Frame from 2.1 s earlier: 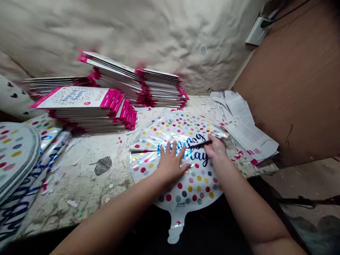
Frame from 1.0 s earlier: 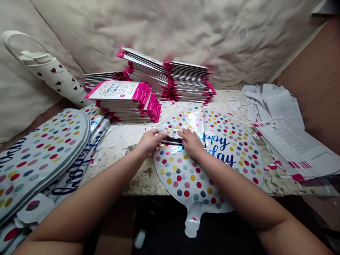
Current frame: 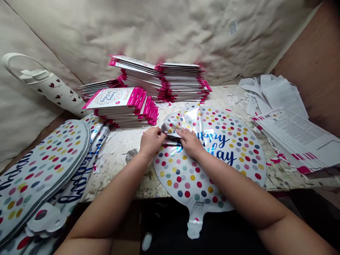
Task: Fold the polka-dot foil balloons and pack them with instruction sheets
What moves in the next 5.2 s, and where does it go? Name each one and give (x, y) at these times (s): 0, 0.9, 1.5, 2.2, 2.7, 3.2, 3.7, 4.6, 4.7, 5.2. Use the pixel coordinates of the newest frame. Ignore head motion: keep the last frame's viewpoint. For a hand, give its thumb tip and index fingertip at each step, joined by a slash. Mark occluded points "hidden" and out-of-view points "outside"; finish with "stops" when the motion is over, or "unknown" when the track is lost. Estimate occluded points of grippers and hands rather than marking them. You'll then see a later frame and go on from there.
polka-dot happy birthday foil balloon: (182, 123) (179, 125) (179, 126) (229, 97) (203, 175) (198, 161) (190, 159) (213, 186) (213, 186) (210, 160)
right hand: (181, 138)/(176, 130) (183, 140)/(176, 131) (174, 148)/(174, 132) (245, 126)/(237, 116) (228, 179)/(216, 173) (228, 163)/(231, 174) (221, 149)/(223, 157) (230, 188)/(225, 172) (229, 190)/(220, 180) (223, 157)/(222, 164)

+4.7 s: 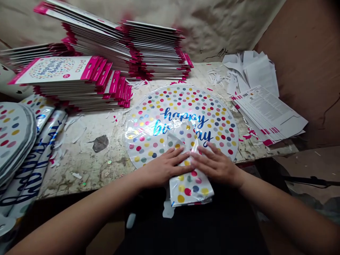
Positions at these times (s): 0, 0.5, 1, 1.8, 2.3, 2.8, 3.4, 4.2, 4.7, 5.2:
polka-dot happy birthday foil balloon: (189, 166) (187, 142) (182, 142) (186, 170) (193, 146) (197, 139) (223, 127) (217, 135) hidden hidden
white printed instruction envelope: (270, 112) (270, 112) (270, 112) (271, 109) (171, 162) (168, 163) (182, 156) (180, 156) (189, 142) (201, 133)
left hand: (177, 176)/(193, 167) (178, 143)/(172, 151) (169, 139)/(166, 143) (165, 163)/(177, 154) (187, 140)/(187, 139) (188, 145)/(188, 142) (195, 142)/(195, 139) (202, 145)/(201, 143) (200, 135)/(200, 134) (197, 135)/(185, 104)
right hand: (203, 168)/(194, 160) (200, 138)/(199, 145) (181, 149)/(184, 131) (249, 118)/(246, 110) (205, 150)/(196, 142) (208, 141)/(202, 133) (227, 131)/(228, 123) (218, 134)/(218, 130) (211, 134)/(210, 127) (210, 137)/(208, 120)

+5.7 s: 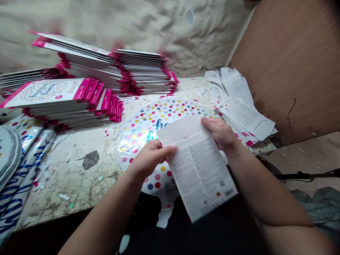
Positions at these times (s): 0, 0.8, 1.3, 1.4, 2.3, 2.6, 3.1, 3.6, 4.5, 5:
polka-dot happy birthday foil balloon: (159, 127) (159, 127) (159, 127) (159, 127) (159, 127) (159, 127) (159, 127) (159, 127) (159, 127) (170, 144)
white printed instruction envelope: (198, 166) (194, 163) (176, 145) (174, 146) (179, 140) (182, 149) (178, 145) (177, 148) (47, 87) (48, 91)
left hand: (176, 147)/(177, 147) (182, 156)/(182, 167) (166, 157)/(170, 163) (170, 171)/(176, 178) (162, 161)/(169, 157) (167, 169)/(169, 174) (168, 157)/(170, 162) (162, 160)/(158, 138) (56, 104)/(60, 94) (147, 196)/(161, 185)
right hand: (202, 118)/(198, 129) (186, 147)/(183, 148) (212, 146)/(210, 148) unknown

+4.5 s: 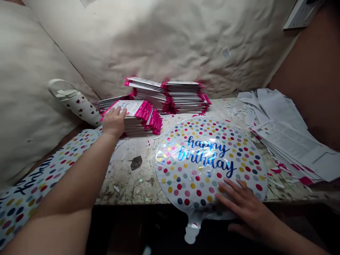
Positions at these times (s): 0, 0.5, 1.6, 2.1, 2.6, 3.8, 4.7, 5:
polka-dot happy birthday foil balloon: (207, 159) (206, 160) (205, 160) (204, 154) (199, 163) (198, 142) (195, 140) (192, 138)
left hand: (129, 119)/(132, 113) (182, 207)/(194, 200) (180, 188)/(185, 184) (185, 193)/(187, 193) (181, 236)/(185, 227) (165, 142)/(161, 147) (188, 163)/(187, 151) (208, 165)/(200, 148)
right hand: (230, 209)/(218, 196) (244, 202)/(223, 189) (199, 200)/(195, 191) (204, 197)/(209, 196) (212, 161)/(219, 163) (239, 141)/(242, 147) (234, 154)/(239, 143) (246, 153)/(239, 147)

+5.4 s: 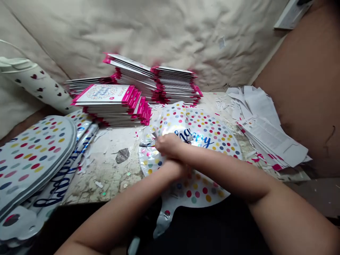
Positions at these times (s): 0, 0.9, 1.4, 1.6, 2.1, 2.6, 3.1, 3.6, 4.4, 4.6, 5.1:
polka-dot happy birthday foil balloon: (171, 126) (167, 126) (167, 120) (169, 115) (170, 124) (170, 115) (200, 102) (186, 159) (189, 161) stops
left hand: (192, 166)/(189, 154) (143, 146)/(147, 147) (140, 134)/(144, 134) (138, 128)/(145, 124) (148, 148)/(149, 149) (151, 130)/(151, 133) (164, 157)/(159, 138) (152, 122)/(153, 126) (190, 140)/(193, 129) (194, 149)/(196, 136) (198, 149)/(202, 137)
right hand: (161, 142)/(157, 142) (176, 140)/(168, 132) (190, 135)/(186, 127) (194, 129)/(190, 124) (192, 135)/(188, 132) (182, 135)/(178, 123) (212, 110)/(208, 103) (204, 170)/(193, 164) (207, 171)/(194, 162) (220, 151)/(214, 139) (225, 155)/(231, 153)

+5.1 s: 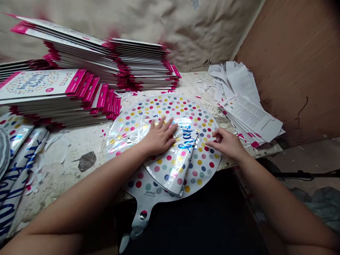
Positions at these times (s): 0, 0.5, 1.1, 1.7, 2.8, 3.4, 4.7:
polka-dot happy birthday foil balloon: (170, 156) (169, 151) (169, 148) (163, 148) (176, 172) (167, 147) (182, 177)
white printed instruction envelope: (251, 117) (251, 117) (251, 117) (251, 117) (251, 117) (251, 117) (176, 145)
left hand: (178, 140)/(182, 126) (193, 145)/(199, 132) (152, 149)/(157, 135) (174, 180)/(173, 156) (162, 180)/(173, 171) (162, 151)/(155, 156) (172, 173)/(173, 177)
right hand: (206, 142)/(212, 139) (193, 159)/(186, 151) (195, 138)/(198, 148) (194, 131)/(194, 136) (188, 174)/(177, 177) (168, 153)/(165, 139) (199, 179)/(177, 161)

